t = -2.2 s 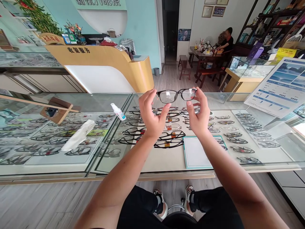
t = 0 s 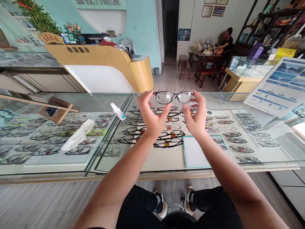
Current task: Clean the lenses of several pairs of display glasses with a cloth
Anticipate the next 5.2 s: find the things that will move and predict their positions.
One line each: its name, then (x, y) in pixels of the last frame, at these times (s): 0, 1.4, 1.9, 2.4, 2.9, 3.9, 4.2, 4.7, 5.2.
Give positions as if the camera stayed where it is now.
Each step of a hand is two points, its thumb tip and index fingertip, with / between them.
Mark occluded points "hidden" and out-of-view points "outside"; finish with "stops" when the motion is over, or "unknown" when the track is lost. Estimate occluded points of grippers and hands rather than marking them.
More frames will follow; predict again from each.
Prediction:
left hand: (171, 106)/(152, 91) (172, 105)/(153, 91) (171, 105)/(153, 90) (169, 104)/(153, 90) (167, 103)/(153, 89) (172, 106)/(155, 90) (173, 105)/(159, 89) (174, 107)/(157, 94) (174, 106)/(161, 91)
right hand: (184, 105)/(191, 91) (189, 104)/(192, 89) (190, 104)/(190, 91) (193, 105)/(193, 89) (192, 105)/(192, 88) (198, 99)/(191, 92) stops

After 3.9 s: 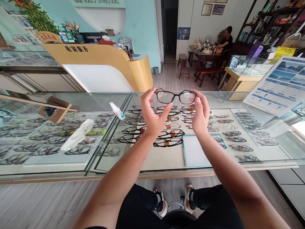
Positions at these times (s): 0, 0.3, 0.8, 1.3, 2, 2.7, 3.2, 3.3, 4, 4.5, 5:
black-framed glasses: (176, 97) (176, 97) (177, 99) (177, 98) (176, 99) (178, 101) (179, 102) (179, 102) (178, 106) (176, 103) (173, 99)
left hand: (172, 105)/(155, 90) (172, 105)/(158, 89) (173, 107)/(157, 93) (174, 105)/(161, 91) (173, 106)/(158, 92) (175, 106)/(162, 93) (175, 107)/(163, 92) (176, 107)/(165, 93) (176, 110)/(170, 94) (173, 104)/(166, 97) (176, 103)/(173, 105)
right hand: (197, 98)/(191, 91) (197, 99)/(194, 93) (197, 95)/(189, 95) (197, 97)/(194, 95) (196, 97)/(192, 94) (198, 100)/(189, 97) (187, 101)/(184, 98) (183, 103)/(180, 103) (181, 107)/(180, 109) (178, 105)/(177, 107) (174, 111)/(171, 108)

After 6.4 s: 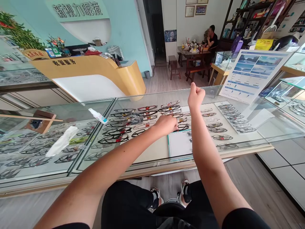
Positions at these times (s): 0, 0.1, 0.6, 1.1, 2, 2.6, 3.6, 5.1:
black-framed glasses: (180, 127) (180, 127) (175, 130) stops
clear-framed glasses with a yellow tag: (182, 120) (182, 120) (182, 120) (182, 119) (140, 104) (140, 102) (146, 103) (132, 98)
left hand: (175, 128)/(175, 130) (175, 128)/(175, 130) (174, 121)/(174, 122) (176, 120)/(176, 121) (142, 107)/(145, 109) (142, 107)/(145, 106) (146, 111)/(148, 110) (138, 106)/(138, 104)
right hand: (193, 81)/(196, 94) (193, 81)/(195, 94) (192, 81)/(195, 94) (192, 81)/(196, 94) (143, 111)/(149, 113) (149, 105)/(155, 108) (150, 107)/(155, 96) (150, 108)/(151, 102)

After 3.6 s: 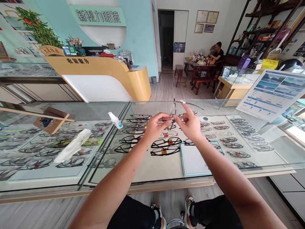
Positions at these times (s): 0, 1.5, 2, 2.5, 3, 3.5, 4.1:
clear-framed glasses with a yellow tag: (173, 112) (161, 105) (169, 110) (171, 112) (176, 111) (185, 104) (186, 102)
small white spray bottle: (115, 120) (115, 120) (115, 120) (115, 120) (114, 117) (112, 114) (144, 113)
left hand: (174, 120)/(171, 118) (164, 113)/(162, 111) (171, 120)/(168, 116) (169, 120)/(163, 112) (121, 108)/(104, 109) (120, 106)/(112, 108) (140, 98)/(143, 105)
right hand: (175, 116)/(179, 105) (175, 117)/(174, 110) (167, 125)/(164, 114) (169, 125)/(166, 117) (172, 122)/(171, 116) (179, 115)/(179, 109) (179, 114)/(180, 109)

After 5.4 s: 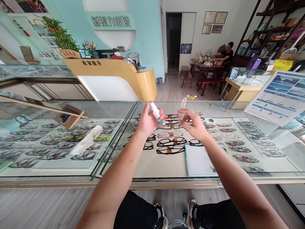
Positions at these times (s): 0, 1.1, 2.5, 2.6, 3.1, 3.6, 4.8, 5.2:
small white spray bottle: (157, 114) (165, 121) (124, 113) (125, 112) (128, 114) (127, 120) stops
left hand: (151, 98)/(158, 114) (168, 112)/(168, 124) (133, 114)/(128, 111) (133, 114)/(130, 111) (134, 114)/(130, 109) (106, 111)/(104, 104) (107, 127)/(98, 131) (105, 130)/(97, 133)
right hand: (178, 121)/(177, 115) (176, 123)/(172, 117) (180, 119)/(176, 112) (180, 119)/(176, 112) (181, 120)/(177, 113) (186, 116)/(182, 110) (184, 118)/(180, 113) (183, 119)/(180, 114)

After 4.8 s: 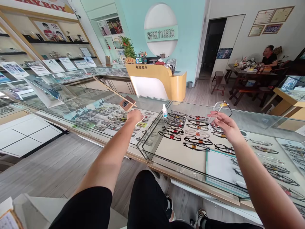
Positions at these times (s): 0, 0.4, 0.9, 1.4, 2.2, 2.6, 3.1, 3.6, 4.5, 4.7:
white cleaning cloth: (138, 119) (138, 119) (136, 117) (135, 121) (133, 127) (132, 126) (126, 118) (140, 100) (200, 110) (201, 111)
left hand: (147, 115)/(142, 116) (145, 116)/(141, 117) (136, 109)/(135, 109) unknown
right hand: (214, 118)/(210, 114) (214, 119)/(210, 115) (214, 119)/(210, 116) (213, 119)/(210, 117) (213, 120)/(209, 117) (212, 120)/(209, 118) (212, 120)/(209, 116) (212, 120)/(208, 117) (211, 117)/(207, 115) (210, 117)/(205, 117)

